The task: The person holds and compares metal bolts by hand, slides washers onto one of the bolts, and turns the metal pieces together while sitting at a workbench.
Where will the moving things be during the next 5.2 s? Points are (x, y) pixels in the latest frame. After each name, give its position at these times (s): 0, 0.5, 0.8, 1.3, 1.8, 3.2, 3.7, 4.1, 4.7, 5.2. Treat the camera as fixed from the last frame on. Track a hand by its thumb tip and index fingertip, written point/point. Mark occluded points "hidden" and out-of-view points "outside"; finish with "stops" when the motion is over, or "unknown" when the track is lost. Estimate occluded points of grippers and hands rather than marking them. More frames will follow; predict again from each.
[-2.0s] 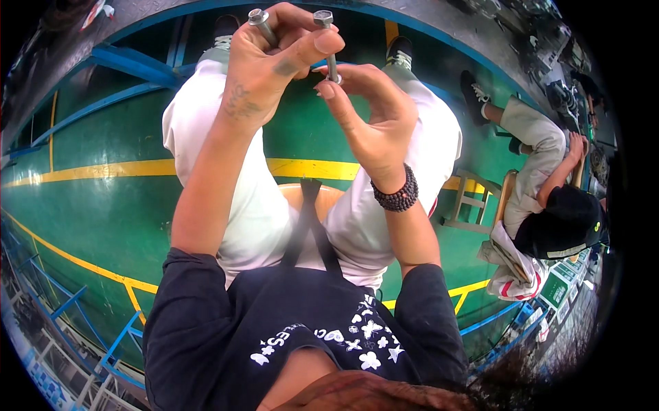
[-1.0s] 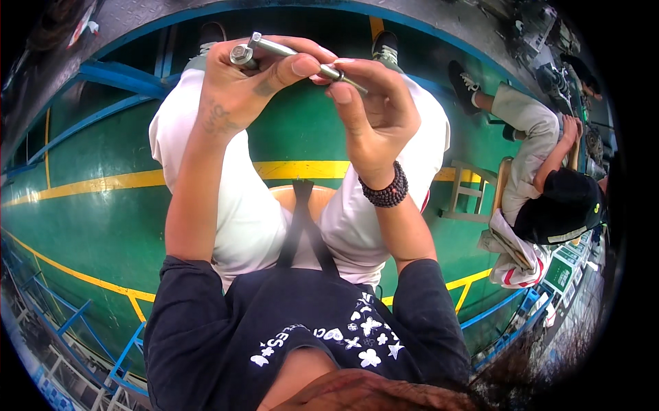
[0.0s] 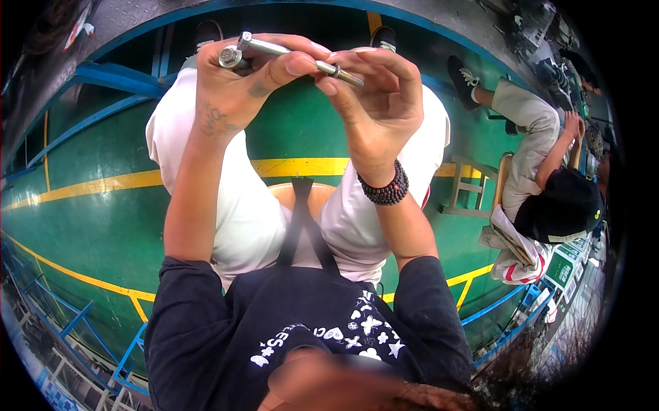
long hex-head steel bolt: (301, 60) (301, 59) (301, 57) (300, 53) (299, 49) (301, 50) (315, 63) (309, 48) (312, 50) (312, 39)
flange-head steel bolt: (235, 60) (235, 54) (236, 50) (232, 52) (250, 59) (247, 60) (254, 55) (258, 43) (270, 33) (293, 37)
small metal washer: (337, 71) (337, 71) (336, 69) (336, 65) (334, 74) hidden (331, 86) (325, 78) (318, 69) hidden
left hand: (305, 65)/(316, 45) (307, 63)/(313, 44) (309, 60)/(309, 44) (310, 57)/(306, 39) (321, 54)/(323, 47) (313, 51)/(320, 50) (297, 40)/(337, 50) (304, 29)/(332, 39) (303, 18)/(338, 39) (313, 32)/(322, 31)
right hand: (321, 85)/(362, 46) (324, 85)/(367, 50) (325, 82)/(363, 53) (325, 74)/(337, 53) (354, 62)/(322, 69) (332, 75)/(315, 91) (347, 56)/(333, 113) (323, 64)/(298, 78) (337, 50)/(298, 92) (329, 48)/(306, 68)

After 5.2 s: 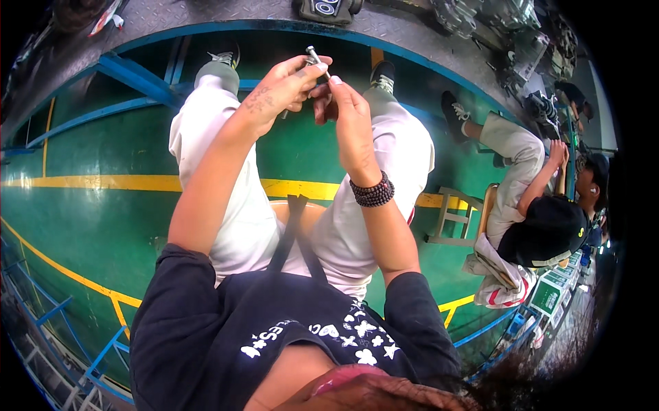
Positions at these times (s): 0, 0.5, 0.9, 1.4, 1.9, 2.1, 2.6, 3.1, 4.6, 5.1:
long hex-head steel bolt: (322, 68) (323, 62) (322, 59) (310, 61) (322, 61) (316, 67) stops
flange-head steel bolt: (307, 65) (287, 54) (283, 53) (272, 52) (280, 52) (278, 52) (288, 55) (286, 56) stops
left hand: (325, 63)/(332, 62) (312, 47)/(320, 49) (307, 42)/(318, 46) (309, 41)/(308, 48) (312, 42)/(320, 41) (308, 41)/(318, 43) (318, 46)/(328, 46) (319, 45)/(329, 50) (311, 45)/(320, 54) (313, 45)/(323, 52)
right hand: (336, 77)/(314, 93) (339, 74)/(327, 66) (354, 72)/(340, 60) (321, 81)/(318, 73) (325, 77)/(322, 76) (331, 74)/(325, 73) (320, 82)/(309, 79) stops

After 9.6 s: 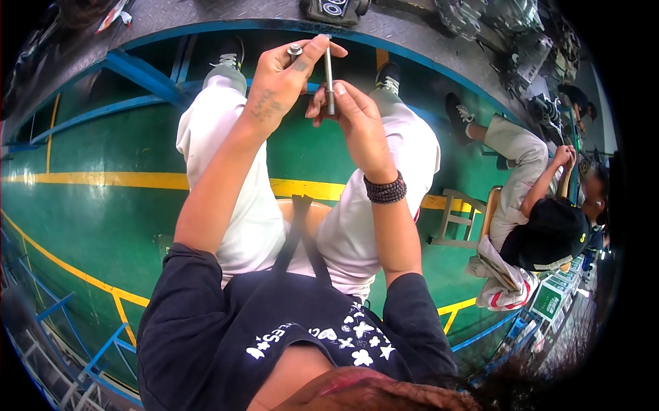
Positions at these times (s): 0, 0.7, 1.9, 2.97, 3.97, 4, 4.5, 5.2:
long hex-head steel bolt: (328, 74) (324, 69) (331, 71) (329, 68) (346, 85) (347, 85) (344, 95) (336, 77)
flange-head steel bolt: (293, 53) (287, 58) (287, 60) (288, 61) (309, 72) (310, 71) (316, 70) (324, 70)
left hand: (327, 39)/(338, 50) (325, 43)/(331, 50) (326, 42)/(333, 49) (325, 42)/(334, 48) (347, 64)/(356, 66) (347, 64)/(355, 63) (323, 67)/(330, 61) (325, 66)/(321, 60)
right hand: (341, 84)/(314, 93) (331, 84)/(317, 90) (351, 76)/(328, 94) (338, 81)/(321, 82) (350, 77)/(333, 80) (351, 77)/(334, 81) (346, 79)/(327, 83) (342, 79)/(338, 72)

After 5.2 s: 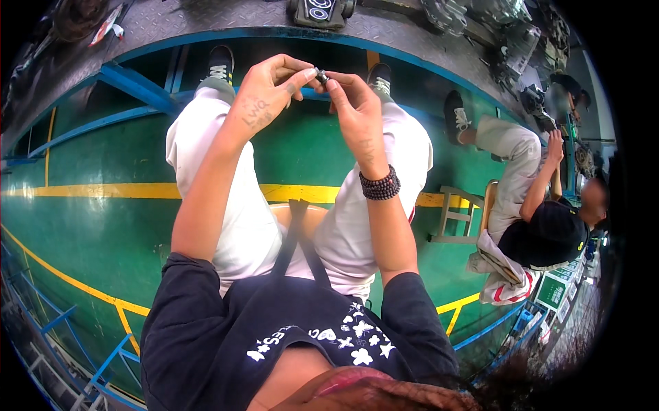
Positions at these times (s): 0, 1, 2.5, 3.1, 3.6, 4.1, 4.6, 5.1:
long hex-head steel bolt: (324, 80) (329, 81) (308, 81) (320, 59) (327, 65) (318, 55) (321, 52) (323, 68)
flange-head steel bolt: (312, 74) (315, 82) (299, 62) (284, 65) (294, 63) (281, 57) (291, 61) (297, 67)
left hand: (313, 70)/(309, 64) (306, 80)/(315, 69) (293, 67)/(295, 39) (290, 69)/(286, 37) (294, 63)/(285, 38) (282, 58)/(275, 54) (292, 78)/(299, 75) (292, 77)/(297, 81)
right hand: (330, 82)/(326, 75) (338, 84)/(337, 71) (325, 86)/(315, 71) (335, 76)/(326, 59) (344, 75)/(333, 73) (337, 70)/(324, 83) (336, 69)/(321, 79) (342, 70)/(326, 86)

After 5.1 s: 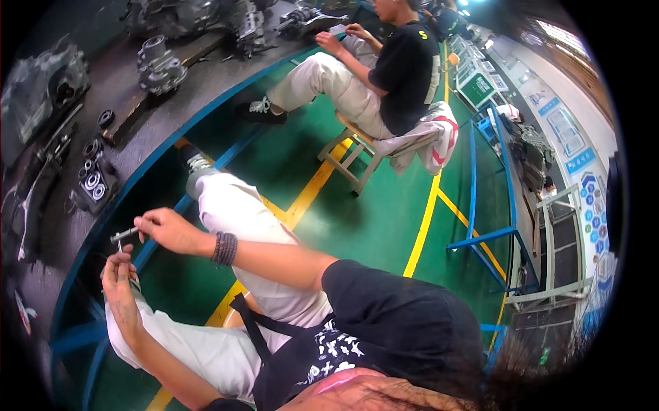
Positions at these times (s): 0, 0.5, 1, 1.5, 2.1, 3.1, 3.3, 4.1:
long hex-head steel bolt: (127, 233) (130, 214) (125, 212) (134, 229) hidden (131, 220) (143, 199) (130, 220)
left hand: (124, 257)/(129, 254) (131, 250)/(134, 250) (123, 247)/(121, 242) (120, 249)/(127, 242) (120, 243)/(122, 247) (114, 248)/(117, 240) (116, 249)/(115, 243) (111, 259)/(109, 256)
right hand: (134, 222)/(142, 238) (145, 207)/(154, 224) (141, 211)/(149, 228) (145, 226)/(150, 239) (141, 220)/(149, 232) (142, 226)/(150, 238) (150, 227)/(154, 238) (157, 246)/(156, 254)

